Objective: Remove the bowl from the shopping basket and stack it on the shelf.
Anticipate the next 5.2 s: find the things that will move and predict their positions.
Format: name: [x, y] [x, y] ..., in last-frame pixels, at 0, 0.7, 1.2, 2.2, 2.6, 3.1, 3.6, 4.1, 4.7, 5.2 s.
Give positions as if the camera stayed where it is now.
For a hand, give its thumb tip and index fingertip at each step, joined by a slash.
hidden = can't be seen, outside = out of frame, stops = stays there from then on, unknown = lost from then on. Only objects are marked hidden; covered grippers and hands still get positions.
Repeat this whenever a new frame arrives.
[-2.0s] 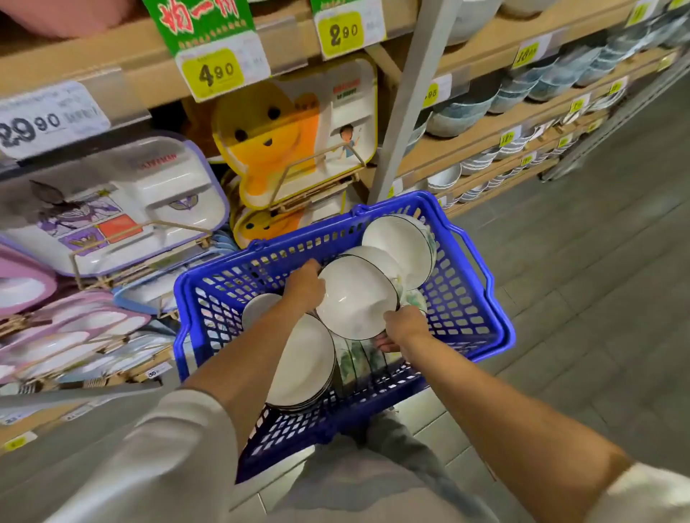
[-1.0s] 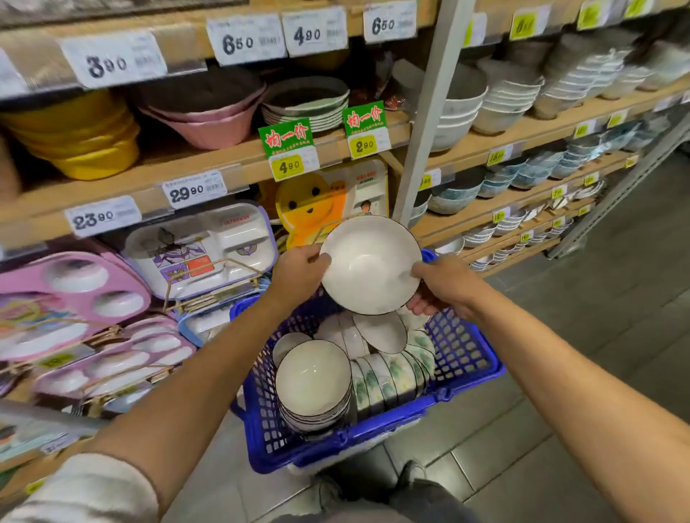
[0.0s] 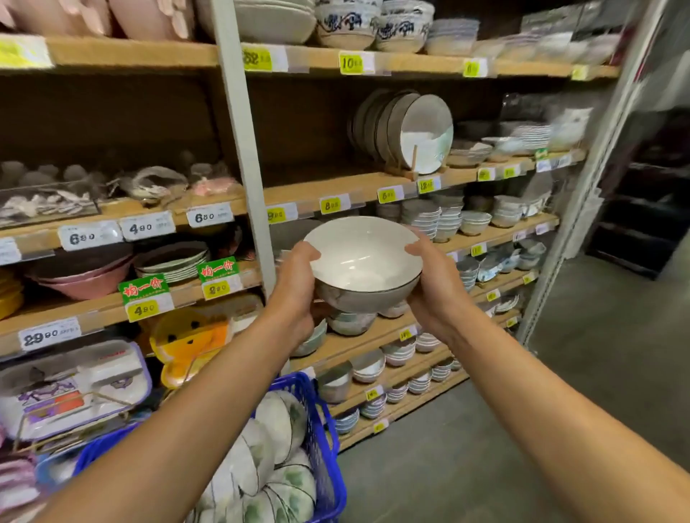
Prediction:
white bowl with green floral print: [362, 263] [366, 167] [317, 158] [274, 177] [269, 175] [263, 170] [264, 178] stops
left hand: [318, 253]/[325, 248] [330, 152]/[339, 145] [282, 135]/[294, 141] [246, 158]/[242, 158] [248, 164]/[224, 160] [296, 159]/[291, 144] [192, 156]/[204, 153] [232, 147]/[248, 142] [224, 146]/[239, 152] [252, 163]/[269, 160]
right hand: [405, 249]/[390, 226] [396, 155]/[385, 140] [342, 142]/[336, 137] [290, 162]/[284, 157] [284, 164]/[278, 158] [284, 156]/[286, 161] [288, 162]/[283, 157] [289, 162]/[283, 161] [286, 159]/[290, 153] [291, 163]/[287, 154]

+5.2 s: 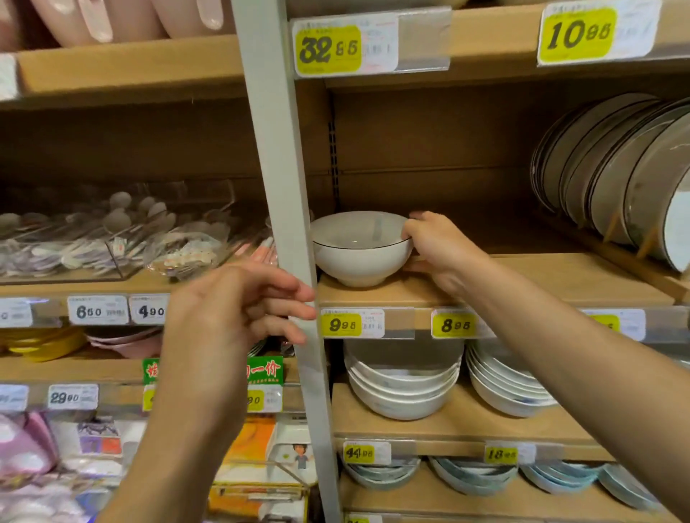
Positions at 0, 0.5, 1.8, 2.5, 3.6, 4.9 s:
left hand: [257, 278]/[296, 273] [397, 262]/[340, 228] [441, 308]/[427, 252] [320, 402]/[311, 363] outside outside
right hand: [402, 231]/[404, 212] [404, 233]/[405, 215] [398, 224]/[388, 216] [501, 300]/[486, 286] outside outside

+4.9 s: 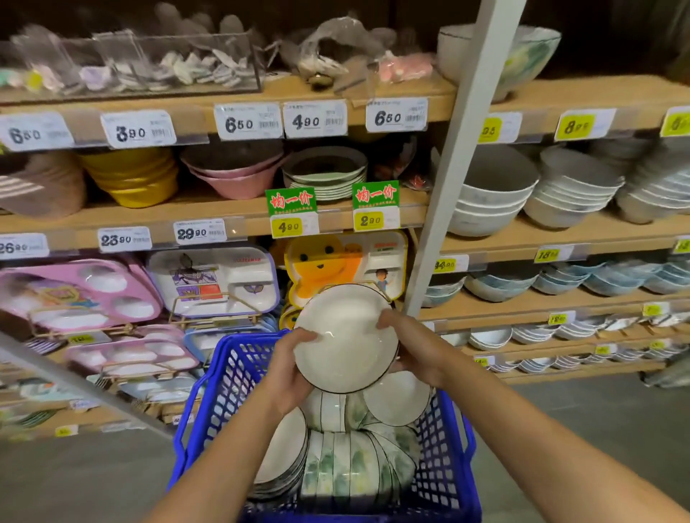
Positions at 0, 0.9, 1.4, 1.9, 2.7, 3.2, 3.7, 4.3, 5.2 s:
white bowl with green floral print: [346, 338] [622, 234] outside [647, 59] outside outside outside outside outside
left hand: [318, 339]/[331, 325] [599, 227]/[600, 201] outside/[648, 118] [626, 27]/[598, 15] outside outside outside outside outside
right hand: [376, 324]/[364, 320] outside/[632, 200] outside outside outside outside outside outside outside

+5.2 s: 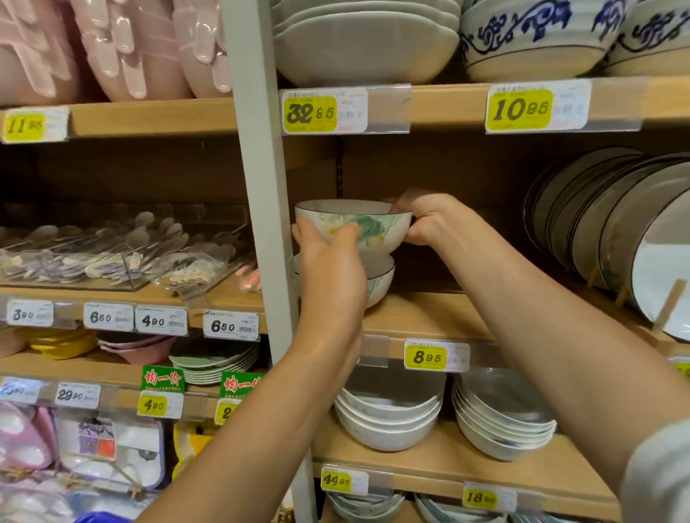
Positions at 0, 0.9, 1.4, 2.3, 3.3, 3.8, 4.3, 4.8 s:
white bowl with green floral print: [354, 232] [345, 255] [345, 257] [344, 255] [322, 270] stops
left hand: [351, 226]/[322, 205] [368, 274]/[331, 255] [372, 281]/[325, 247] [380, 288]/[322, 253] outside outside outside outside
right hand: [387, 217]/[378, 209] [380, 240]/[364, 228] [380, 250]/[366, 236] [368, 236]/[362, 235] outside outside outside outside

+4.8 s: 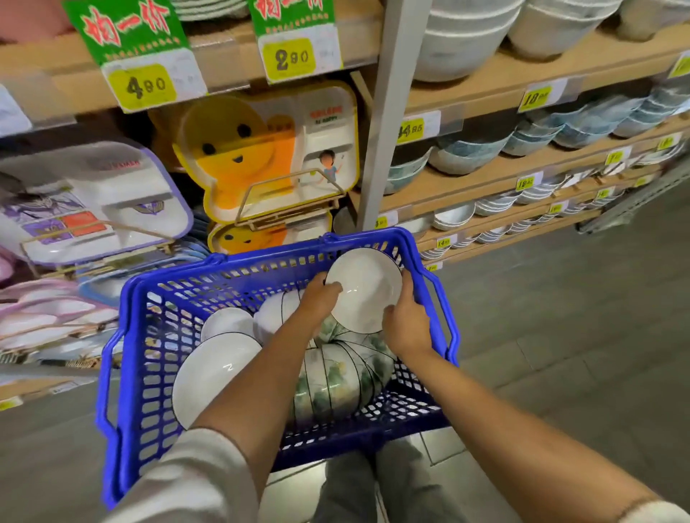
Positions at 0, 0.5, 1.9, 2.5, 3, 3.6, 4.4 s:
white bowl with green floral print: [364, 290] [356, 286] outside hidden hidden hidden hidden
left hand: [339, 288]/[339, 278] [323, 290]/[322, 271] unknown
right hand: [393, 306]/[405, 267] [399, 298]/[392, 263] outside unknown

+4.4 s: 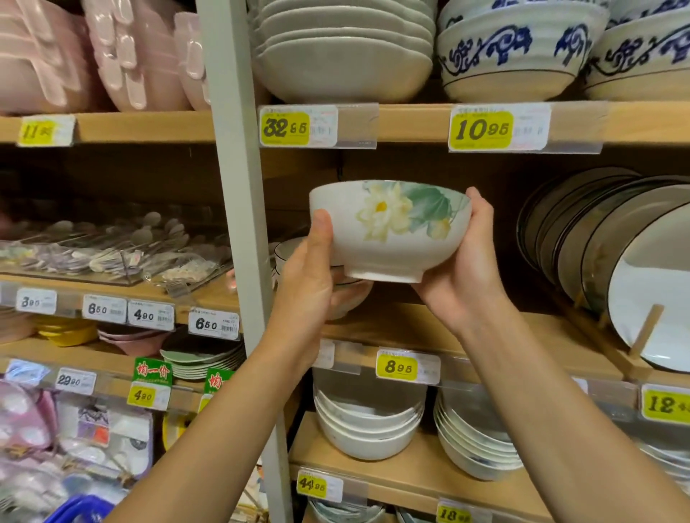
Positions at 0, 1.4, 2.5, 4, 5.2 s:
white bowl with green floral print: [343, 301] [343, 301] [343, 301] [343, 301] [339, 261]
white bowl with green floral print: [289, 259] [289, 259] [289, 259] [289, 259] [341, 245]
white bowl with green floral print: [390, 230] [336, 238] [337, 251] [327, 246] [345, 228]
left hand: [319, 210]/[346, 217] [330, 220]/[338, 208] [339, 254]/[326, 236] [360, 266]/[350, 216] [354, 263]/[346, 265]
right hand: [466, 194]/[405, 198] [355, 232]/[367, 209] [347, 263]/[350, 234] [350, 256]/[378, 217] [348, 259]/[363, 241]

